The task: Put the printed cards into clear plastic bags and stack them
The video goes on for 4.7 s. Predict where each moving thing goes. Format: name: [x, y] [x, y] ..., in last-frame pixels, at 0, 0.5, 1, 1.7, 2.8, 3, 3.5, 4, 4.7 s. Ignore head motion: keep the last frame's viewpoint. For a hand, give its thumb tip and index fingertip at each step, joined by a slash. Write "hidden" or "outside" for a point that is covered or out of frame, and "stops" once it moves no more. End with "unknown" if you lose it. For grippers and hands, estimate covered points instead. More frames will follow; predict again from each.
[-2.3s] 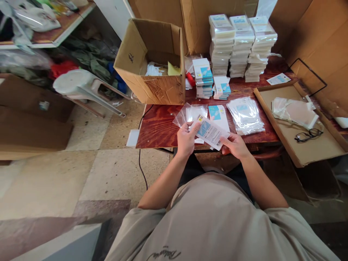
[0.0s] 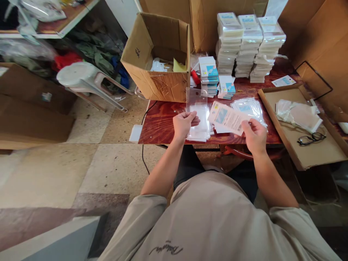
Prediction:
blue and white printed card: [228, 118] [224, 126] [217, 123] [247, 111] [251, 114] stops
clear plastic bag: [196, 107] [196, 114] [212, 120] [247, 111] [251, 114] stops
blue and white printed card: hidden [222, 111] [222, 111] [222, 111] [232, 121] [233, 125] [221, 136] [226, 127] [215, 124]
clear plastic bag: hidden hidden hidden [201, 120] [198, 117] [197, 116] [198, 111] [201, 117] [202, 118]
left hand: [195, 111]/[195, 117] [209, 116]/[207, 121] [217, 125]/[214, 128] [204, 123]/[197, 119] unknown
right hand: [241, 121]/[238, 122] [235, 130]/[234, 135] [222, 127]/[220, 125] [254, 116]/[257, 112] [246, 123]/[245, 130] [245, 125]/[245, 131] [235, 133]/[235, 139] [231, 128]/[228, 127] [222, 132]/[221, 135]

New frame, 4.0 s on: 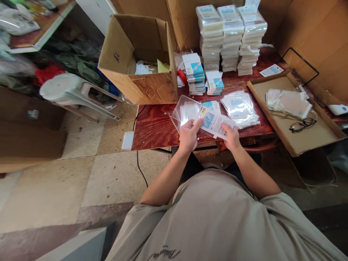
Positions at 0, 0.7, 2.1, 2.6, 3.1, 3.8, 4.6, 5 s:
blue and white printed card: [216, 123] [203, 121] [238, 107] [238, 107] [238, 107] [238, 107] hidden hidden
clear plastic bag: [189, 115] [189, 117] [238, 107] [238, 107] [238, 107] [238, 107] hidden hidden
blue and white printed card: [212, 107] [212, 107] [211, 114] [220, 107] [215, 119] [199, 115] [238, 107] [238, 108]
clear plastic bag: hidden hidden [189, 118] [178, 101] [184, 111] [197, 115] [238, 107] [238, 108]
left hand: [204, 119]/[202, 123] [205, 126]/[206, 128] [183, 116]/[182, 121] [186, 106]/[186, 111] [201, 112]/[200, 117] [204, 122]/[203, 124] [191, 121]/[182, 117] [183, 116]/[183, 118]
right hand: [221, 123]/[219, 123] [213, 129]/[213, 131] [213, 129]/[213, 127] [229, 115]/[230, 120] [227, 122]/[229, 129] [212, 126]/[216, 133] [247, 113]/[255, 112] [214, 128]/[214, 126]

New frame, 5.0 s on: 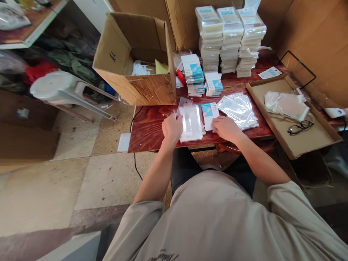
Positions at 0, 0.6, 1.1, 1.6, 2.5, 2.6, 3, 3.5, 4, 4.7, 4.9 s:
blue and white printed card: [210, 115] [203, 136] [214, 131] [213, 132] [199, 124] [199, 123] [214, 124] [239, 111] stops
clear plastic bag: [188, 118] [176, 110] [179, 113] [185, 119] [200, 122] [198, 122] [211, 123] [238, 110] stops
clear plastic bag: hidden hidden hidden hidden hidden hidden hidden [191, 120] [191, 120] [188, 110] [189, 112]
left hand: [181, 117]/[181, 119] [185, 110]/[183, 115] [191, 112]/[188, 118] [205, 123]/[202, 121] [203, 127]/[200, 125] [209, 130]/[204, 128] [212, 127]/[206, 126] [235, 114]/[230, 114] [190, 125]/[181, 119] [184, 115]/[184, 119] [185, 115]/[185, 121]
right hand: [213, 130]/[213, 128] [226, 129]/[226, 133] [228, 126]/[227, 130] [215, 128]/[213, 126] [214, 129]/[218, 135] [214, 130]/[218, 134] [235, 114]/[239, 112] [247, 107]/[247, 108] [237, 109]/[238, 106] [217, 128]/[215, 130] [217, 128]/[215, 131]

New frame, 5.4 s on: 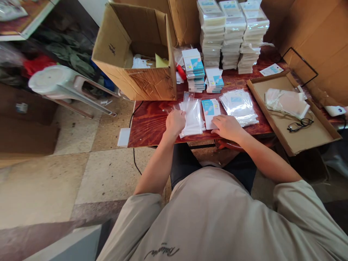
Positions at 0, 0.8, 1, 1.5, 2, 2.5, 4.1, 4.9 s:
blue and white printed card: [212, 113] [208, 121] [208, 131] [212, 123] [197, 118] [197, 119] [210, 111] [237, 107]
clear plastic bag: [189, 113] [185, 107] [185, 107] [184, 112] [188, 114] [197, 119] [210, 111] [237, 107]
left hand: [184, 113]/[185, 117] [189, 108]/[190, 113] [189, 106]/[190, 112] [200, 117]/[200, 120] [199, 119]/[199, 119] [194, 118]/[198, 123] [208, 124]/[205, 126] [182, 113]/[182, 118]
right hand: [213, 130]/[214, 126] [229, 119]/[229, 127] [224, 130]/[226, 137] [218, 125]/[218, 126] [211, 124]/[215, 130] [212, 128]/[211, 130] unknown

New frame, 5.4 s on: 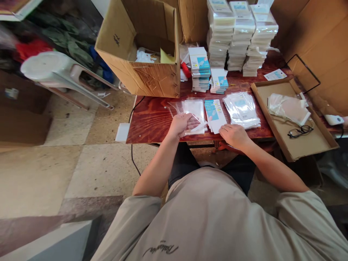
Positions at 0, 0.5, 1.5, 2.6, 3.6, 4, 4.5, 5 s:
blue and white printed card: [215, 115] [218, 116] [213, 125] [236, 105] [244, 110] stops
clear plastic bag: [192, 117] [187, 115] [200, 121] [236, 105] [244, 110] stops
blue and white printed card: hidden hidden [221, 112] [221, 112] [218, 115] [222, 129] [222, 125] [220, 124]
clear plastic bag: hidden hidden hidden [195, 114] [193, 113] [188, 103] [192, 115] [195, 118]
left hand: [193, 114]/[195, 117] [195, 114]/[195, 120] [211, 123]/[210, 126] [200, 119]/[194, 117] [184, 113]/[184, 112] [194, 107]/[192, 111] [202, 115]/[204, 119] unknown
right hand: [223, 133]/[223, 135] [226, 123]/[227, 127] [219, 126]/[217, 123] [243, 115]/[243, 120] [223, 131]/[221, 133] [232, 125]/[230, 132] [230, 124]/[229, 131] [216, 129]/[214, 125]

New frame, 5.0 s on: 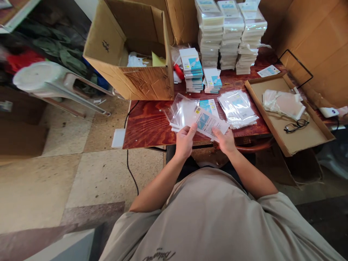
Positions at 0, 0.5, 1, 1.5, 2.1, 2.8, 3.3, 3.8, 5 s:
blue and white printed card: [210, 124] [202, 126] [202, 127] [196, 119] [235, 107] stops
clear plastic bag: [188, 119] [192, 122] [199, 126] [196, 120] [235, 107] stops
blue and white printed card: [209, 107] [209, 107] [209, 107] [209, 107] [209, 107] [208, 113] [211, 113] [212, 114] [195, 116]
clear plastic bag: hidden hidden hidden hidden [189, 117] [188, 116] [186, 118] [179, 106] [188, 113]
right hand: [210, 128]/[208, 125] [209, 130]/[211, 132] [213, 133]/[212, 136] [215, 128]/[215, 126] [246, 111]/[252, 107] [219, 127]/[217, 129] [224, 123]/[223, 126] [227, 119]/[228, 121] [211, 123]/[213, 127]

